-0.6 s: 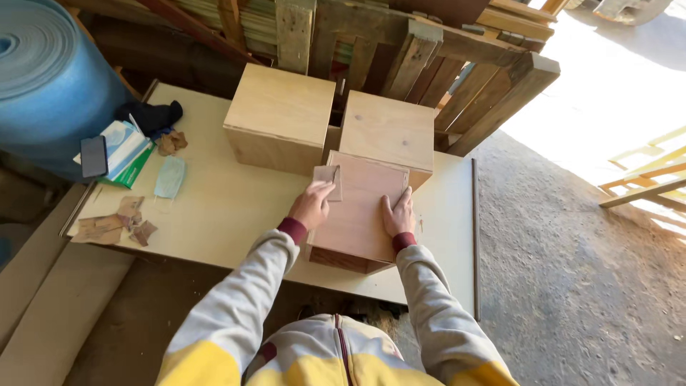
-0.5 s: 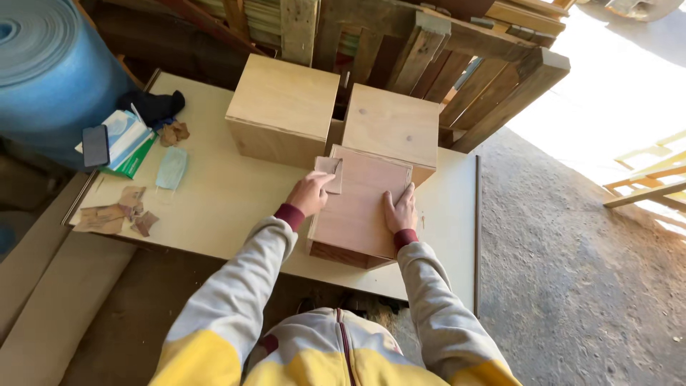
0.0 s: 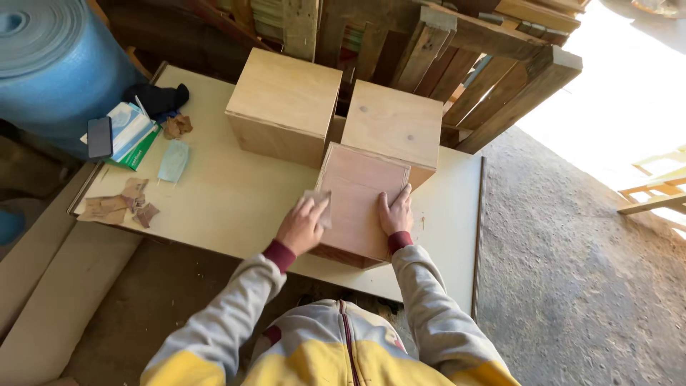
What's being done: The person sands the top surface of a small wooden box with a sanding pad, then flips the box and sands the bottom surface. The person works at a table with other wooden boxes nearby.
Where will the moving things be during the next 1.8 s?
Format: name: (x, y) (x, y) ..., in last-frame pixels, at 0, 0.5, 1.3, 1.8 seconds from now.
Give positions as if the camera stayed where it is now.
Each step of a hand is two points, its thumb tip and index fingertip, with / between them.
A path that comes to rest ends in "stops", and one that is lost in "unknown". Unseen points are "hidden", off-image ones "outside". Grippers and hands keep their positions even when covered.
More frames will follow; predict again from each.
sanding pad: (316, 208) (318, 210) (318, 213) (318, 191)
left hand: (317, 223)/(328, 201) (325, 228)/(327, 197) (333, 223)/(332, 195) (332, 202)/(330, 178)

